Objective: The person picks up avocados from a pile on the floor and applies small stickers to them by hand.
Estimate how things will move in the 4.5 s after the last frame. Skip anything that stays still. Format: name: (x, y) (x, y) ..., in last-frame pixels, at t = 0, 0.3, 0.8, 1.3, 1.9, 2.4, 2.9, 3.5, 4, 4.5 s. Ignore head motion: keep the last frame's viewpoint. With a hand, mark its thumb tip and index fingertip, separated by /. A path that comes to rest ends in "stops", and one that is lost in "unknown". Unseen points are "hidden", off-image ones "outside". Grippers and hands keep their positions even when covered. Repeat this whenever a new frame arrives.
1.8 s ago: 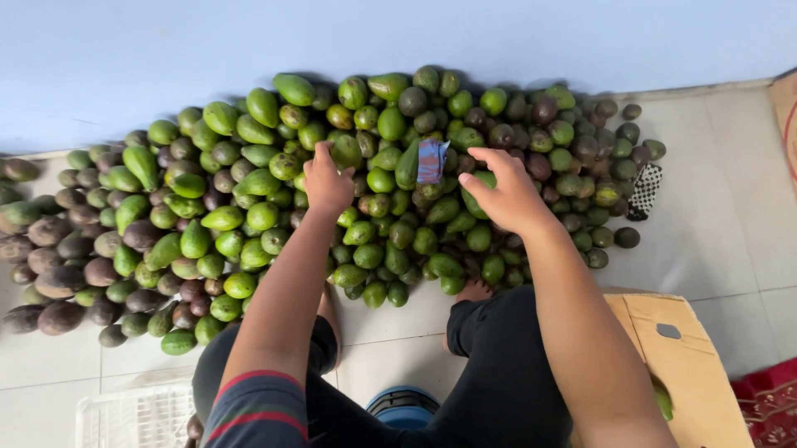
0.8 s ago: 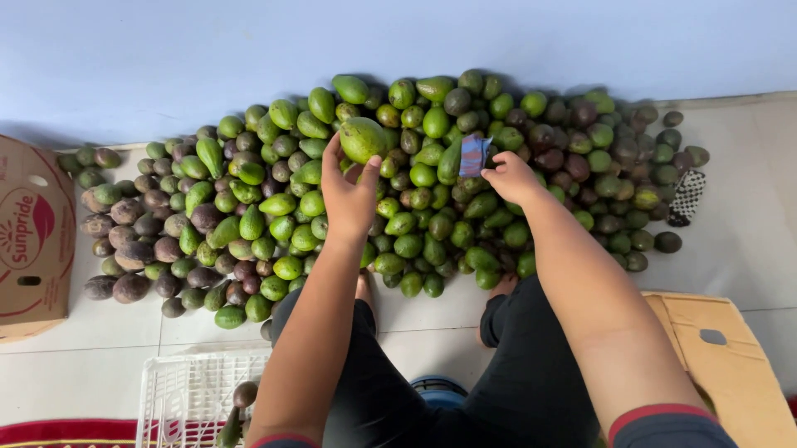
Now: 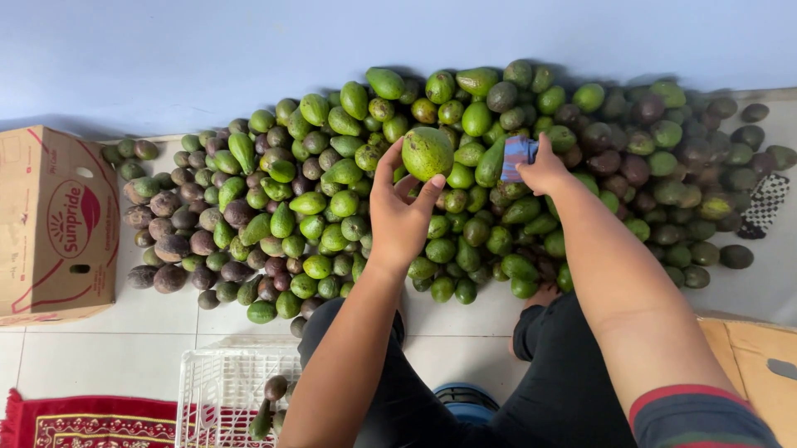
large speckled green avocado: (427, 153) (425, 152) (434, 162) (492, 196) (501, 206) (508, 213) (493, 197) (496, 203) (497, 203) (486, 195)
folded blue cloth: (518, 158) (517, 159) (540, 133) (527, 182) (525, 186) (526, 189) (518, 176) (514, 180) (520, 186) (509, 176)
left hand: (442, 176)/(405, 141) (439, 174)/(407, 142) (447, 185)/(417, 147) (493, 227)/(479, 173) (506, 228)/(486, 182) (501, 235)/(497, 178) (496, 220)/(474, 174) (505, 225)/(484, 175) (502, 222)/(485, 178) (499, 222)/(471, 180)
right hand: (520, 165)/(544, 139) (523, 164)/(543, 138) (541, 148)/(537, 112) (525, 166)/(516, 149) (529, 187)/(514, 163) (535, 187)/(510, 175) (522, 185)/(512, 159) (520, 178)/(501, 160) (523, 186)/(509, 166) (515, 183)/(503, 159)

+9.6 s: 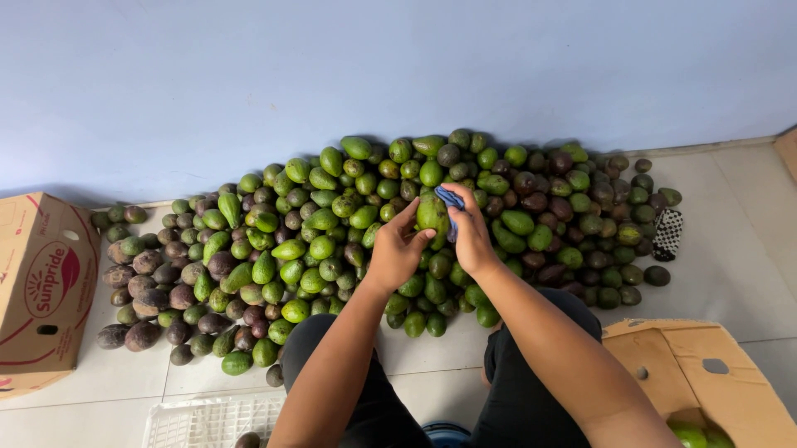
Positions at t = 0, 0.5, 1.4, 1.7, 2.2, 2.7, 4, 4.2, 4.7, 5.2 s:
right hand: (455, 205)/(445, 184) (450, 208)/(444, 180) (446, 211)/(439, 187) (445, 213)/(440, 188) (451, 206)/(442, 184) (451, 210)/(442, 187) (454, 203)/(441, 187) (440, 211)/(438, 184) (460, 192)/(444, 188) (438, 212)/(439, 183)

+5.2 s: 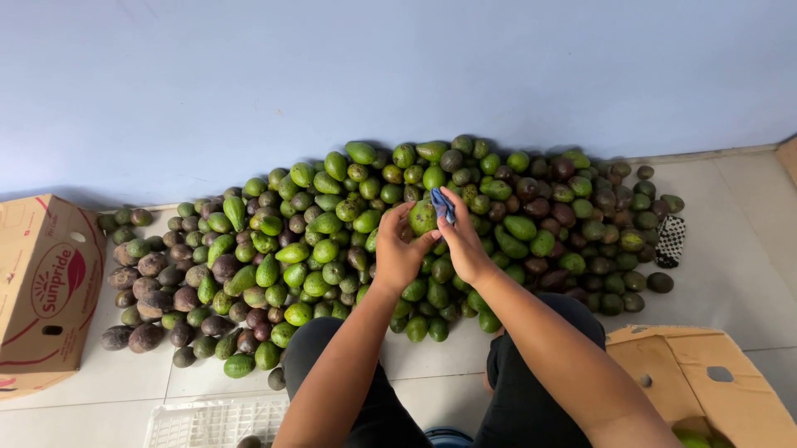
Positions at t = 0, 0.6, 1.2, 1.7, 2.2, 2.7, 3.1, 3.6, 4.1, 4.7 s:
large speckled green avocado: (423, 218) (440, 225) (433, 221) (430, 219) (426, 218) (428, 217) (430, 219) (425, 217) (440, 226) (419, 215)
left hand: (439, 233)/(411, 204) (443, 239)/(427, 206) (439, 236)/(422, 206) (434, 232)/(416, 204) (433, 233)/(414, 204) (436, 229)/(415, 203) (437, 234)/(421, 202) (437, 228)/(413, 203) (439, 235)/(430, 204) (429, 228)/(406, 200)
right hand: (440, 216)/(442, 187) (460, 204)/(447, 190) (455, 212)/(450, 187) (451, 215)/(447, 189) (446, 214)/(447, 186) (449, 215)/(448, 186) (441, 220)/(451, 189) (448, 214)/(445, 186) (463, 205)/(449, 188) (438, 223)/(442, 189)

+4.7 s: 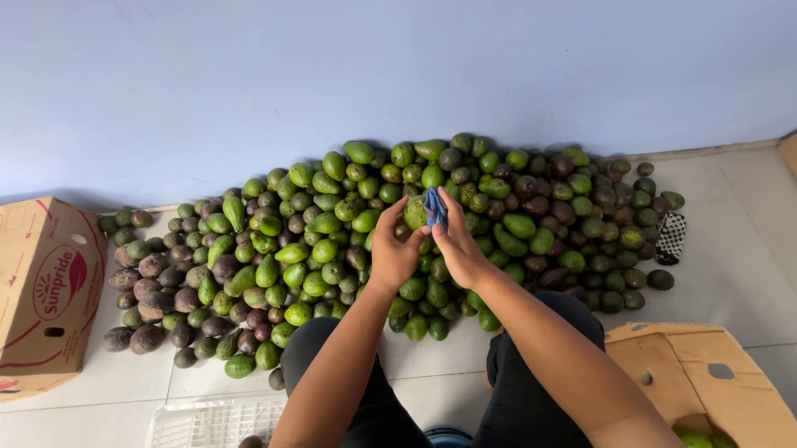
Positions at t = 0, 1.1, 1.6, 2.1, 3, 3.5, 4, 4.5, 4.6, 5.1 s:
large speckled green avocado: (417, 213) (434, 224) (430, 218) (421, 210) (415, 204) (417, 207) stops
folded blue cloth: (436, 209) (448, 204) (476, 166) (472, 198) (466, 195) stops
left hand: (427, 226)/(404, 198) (438, 235)/(424, 201) (433, 232)/(420, 199) (421, 223)/(407, 195) (424, 219)/(403, 191) (430, 224)/(407, 189) (414, 221)/(406, 196) (422, 227)/(409, 208) (421, 226)/(408, 207) (419, 224)/(405, 199)
right hand: (435, 221)/(440, 187) (452, 214)/(447, 185) (472, 160)/(489, 153) (477, 198)/(481, 198) (448, 183)/(443, 165) (427, 220)/(429, 189) (439, 215)/(441, 196) (431, 224)/(438, 193) stops

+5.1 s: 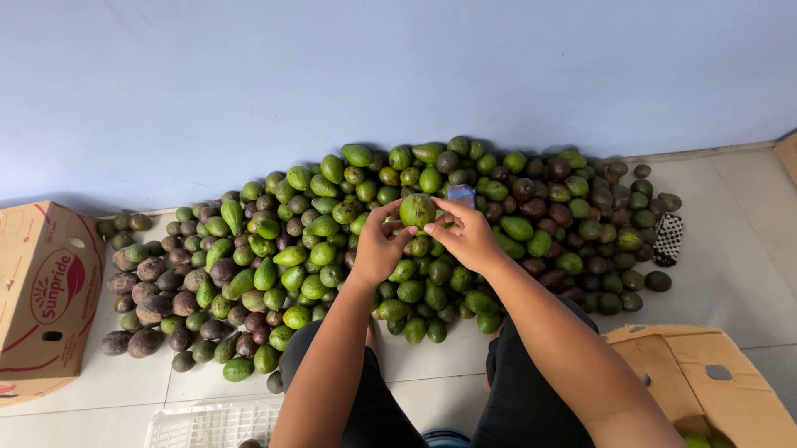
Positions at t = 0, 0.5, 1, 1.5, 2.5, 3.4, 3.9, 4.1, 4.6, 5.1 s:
left hand: (416, 226)/(402, 201) (411, 225)/(405, 208) (420, 230)/(409, 210) (417, 227)/(407, 212) (418, 229)/(406, 205) (418, 228)/(411, 205) (428, 235)/(415, 211) (419, 230)/(409, 214) (427, 235)/(414, 211) (418, 228)/(409, 202)

